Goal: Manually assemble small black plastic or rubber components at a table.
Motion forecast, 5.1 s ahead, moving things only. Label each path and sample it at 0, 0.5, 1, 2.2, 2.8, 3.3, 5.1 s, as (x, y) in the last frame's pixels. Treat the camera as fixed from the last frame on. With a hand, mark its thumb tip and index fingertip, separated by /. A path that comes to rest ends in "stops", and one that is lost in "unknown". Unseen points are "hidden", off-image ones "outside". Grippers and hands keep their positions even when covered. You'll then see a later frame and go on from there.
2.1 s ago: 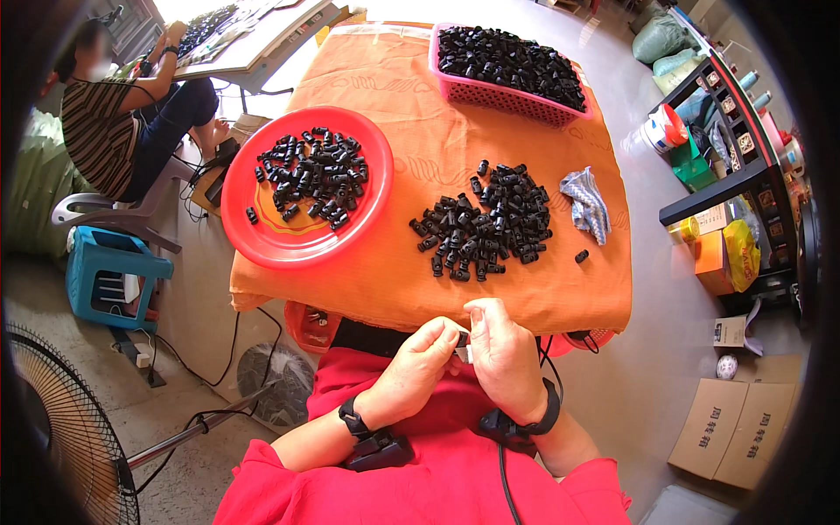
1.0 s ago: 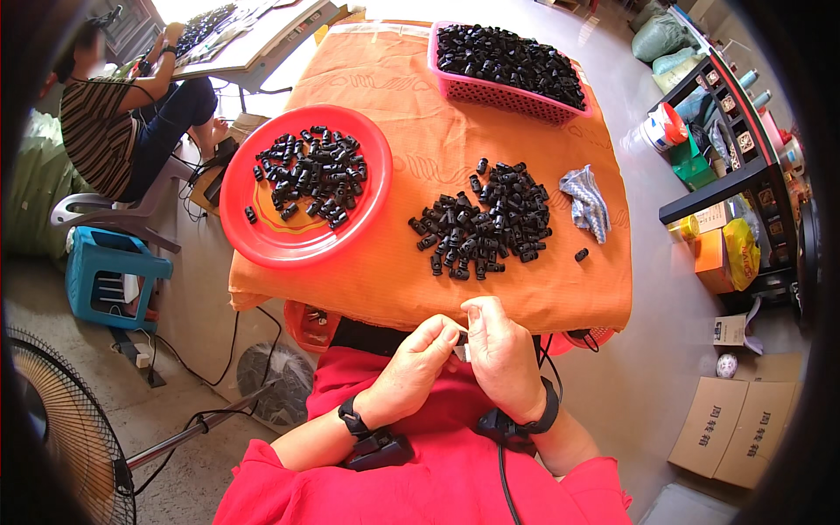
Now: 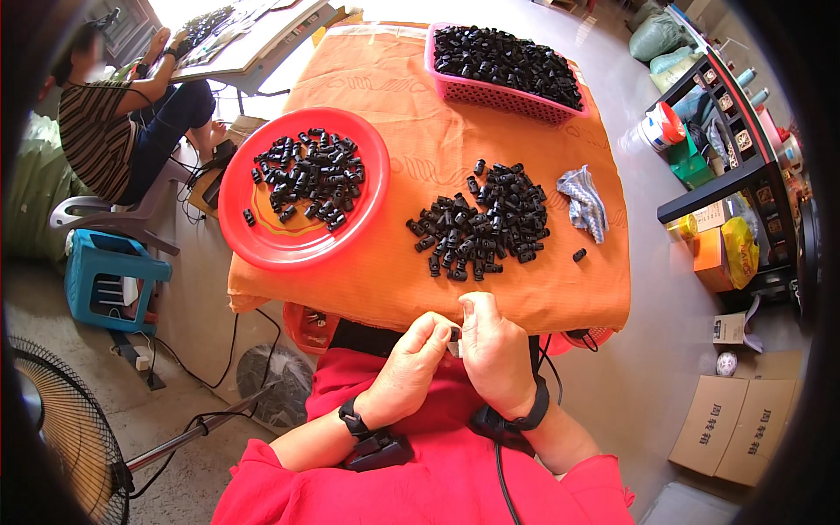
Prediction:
small metal blade tool with blue handle: (457, 348) (456, 348) (456, 342) (459, 339) (462, 337) (474, 365) (475, 377)
right hand: (468, 308)/(469, 307) (468, 307)/(469, 306) (470, 300)/(470, 300) (471, 300)/(464, 303) (474, 297)/(466, 301) (468, 323)/(469, 317) (467, 335)/(469, 327)

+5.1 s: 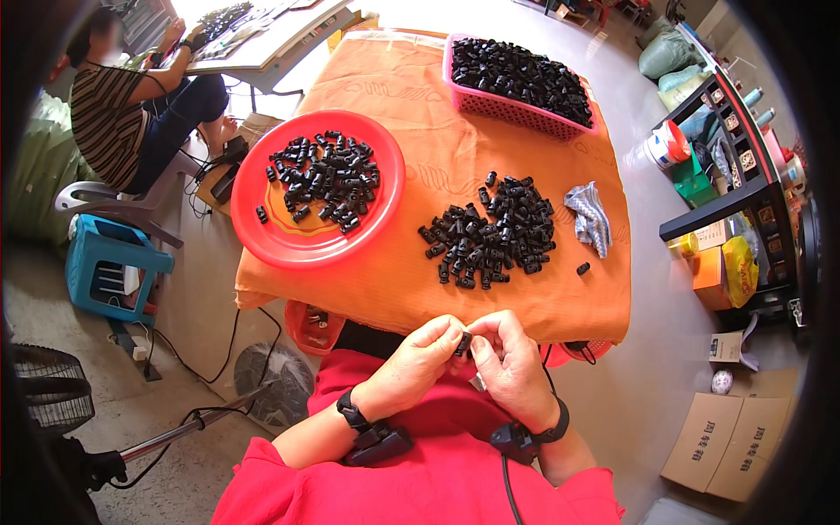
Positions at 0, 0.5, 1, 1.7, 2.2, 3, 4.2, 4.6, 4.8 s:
small black plastic connector: (463, 344) (463, 343) (442, 306) hidden hidden hidden hidden hidden hidden
small black plastic connector: hidden hidden hidden hidden (444, 270) (468, 325) (472, 347) (472, 336) (470, 338)
small metal blade tool with blue handle: (479, 382) (476, 380) (500, 341) (511, 314) (507, 320) (511, 334) (490, 389) stops
left hand: (457, 328)/(465, 341) (455, 326)/(465, 338) (434, 293)/(441, 302) (447, 275)/(429, 256) (451, 280)/(436, 263) (458, 317)/(474, 307) (463, 337)/(476, 312) (457, 331)/(470, 331) (455, 333)/(473, 331)
right hand: (473, 341)/(475, 334) (469, 342)/(472, 334) (496, 309)/(489, 306) (512, 291)/(503, 295) (507, 294)/(499, 299) (509, 303)/(500, 307) (468, 367)/(473, 333) (471, 357)/(480, 321) (470, 359)/(479, 323)

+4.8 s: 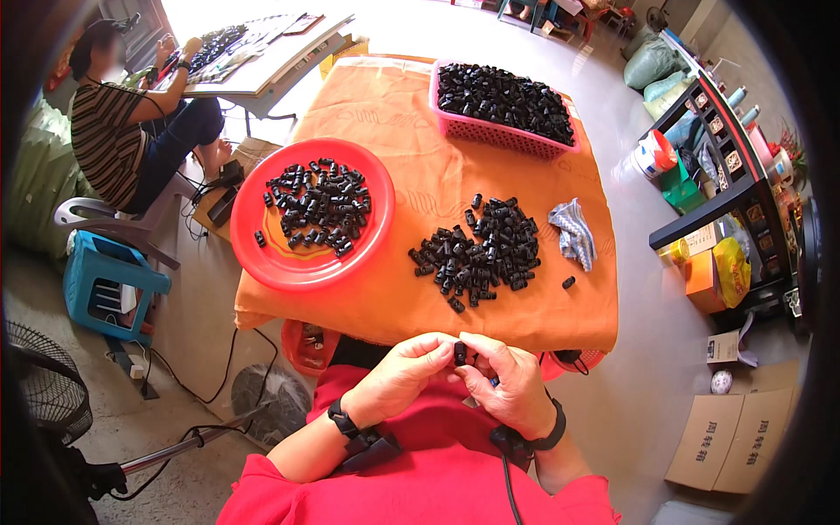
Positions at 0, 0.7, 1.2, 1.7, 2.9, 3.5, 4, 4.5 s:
small black plastic connector: (459, 353) (457, 354) (462, 364) (465, 359) (462, 359) (461, 363) (461, 367) (456, 372)
left hand: (445, 349)/(463, 347) (448, 348)/(466, 353) (455, 356)/(465, 367) (454, 351)/(465, 359) (455, 352)/(466, 358) (456, 348)/(466, 360) (457, 354)/(461, 368) (456, 352)/(463, 367)
right hand: (461, 373)/(468, 338) (460, 374)/(468, 341) (468, 365)/(467, 357) (460, 379)/(468, 346) (462, 377)/(467, 342) (459, 379)/(463, 346) (473, 362)/(468, 353) (464, 360)/(466, 356)

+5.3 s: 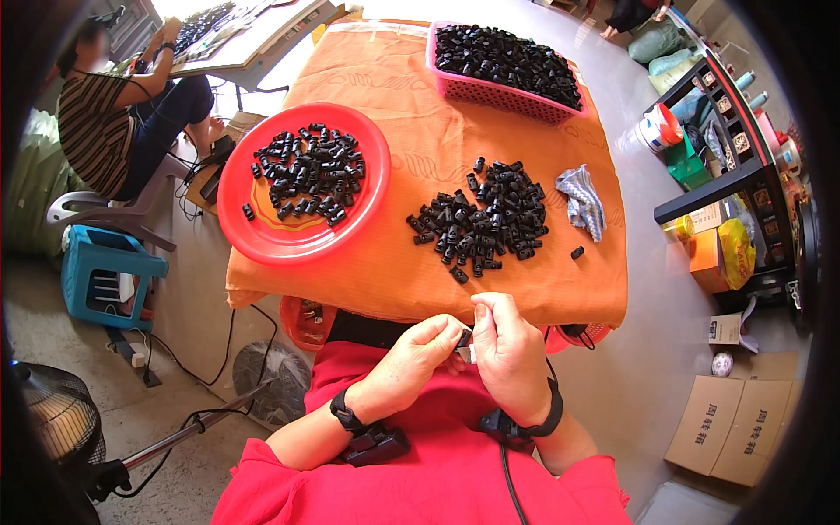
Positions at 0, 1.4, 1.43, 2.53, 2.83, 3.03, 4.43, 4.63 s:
small black plastic connector: (465, 337) (463, 335) (463, 335) (454, 320) (456, 314) (455, 308) (462, 297) (460, 301)
small metal blade tool with blue handle: (469, 353) (464, 350) (465, 350) (458, 335) (459, 327) (459, 323) (485, 317) (478, 332)
left hand: (456, 323)/(468, 343) (456, 327)/(464, 343) (456, 327)/(464, 343) (447, 312)/(458, 323) (447, 307)/(456, 323) (446, 301)/(456, 316) (459, 285)/(470, 300) (456, 285)/(466, 299)
right hand: (480, 310)/(481, 303) (476, 308)/(479, 304) (476, 308)/(479, 304) (469, 294)/(469, 292) (470, 289)/(471, 279) (469, 283)/(468, 279) (487, 274)/(485, 266) (470, 291)/(472, 279)

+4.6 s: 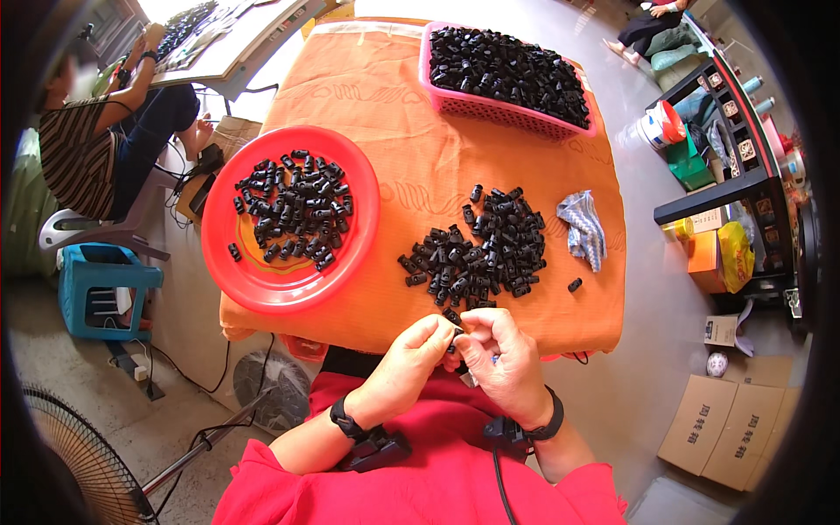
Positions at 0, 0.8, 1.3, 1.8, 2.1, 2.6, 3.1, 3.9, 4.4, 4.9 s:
small black plastic connector: (451, 316) (451, 316) (451, 316) (451, 316) (451, 316) (451, 316) (458, 317) (459, 348) (468, 355) (473, 359)
small metal blade tool with blue handle: (470, 378) (472, 379) (471, 379) (472, 381) (471, 381) (489, 363) (492, 350) (495, 379) (477, 394) (499, 400)
left hand: (450, 327)/(459, 340) (449, 326)/(459, 342) (451, 328)/(462, 343) (449, 327)/(459, 343) (448, 324)/(458, 342) (359, 270)/(360, 273) (446, 324)/(458, 310) (453, 335)/(472, 332) (456, 340)/(471, 340) (458, 356)/(472, 347)
right hand: (463, 338)/(466, 324) (467, 336)/(465, 333) (471, 334)/(467, 331) (464, 340)/(463, 335) (465, 336)/(463, 337) (485, 327)/(480, 324) (489, 318)/(485, 317) (496, 341)/(492, 336) (473, 353)/(468, 346) (492, 352)/(486, 350)

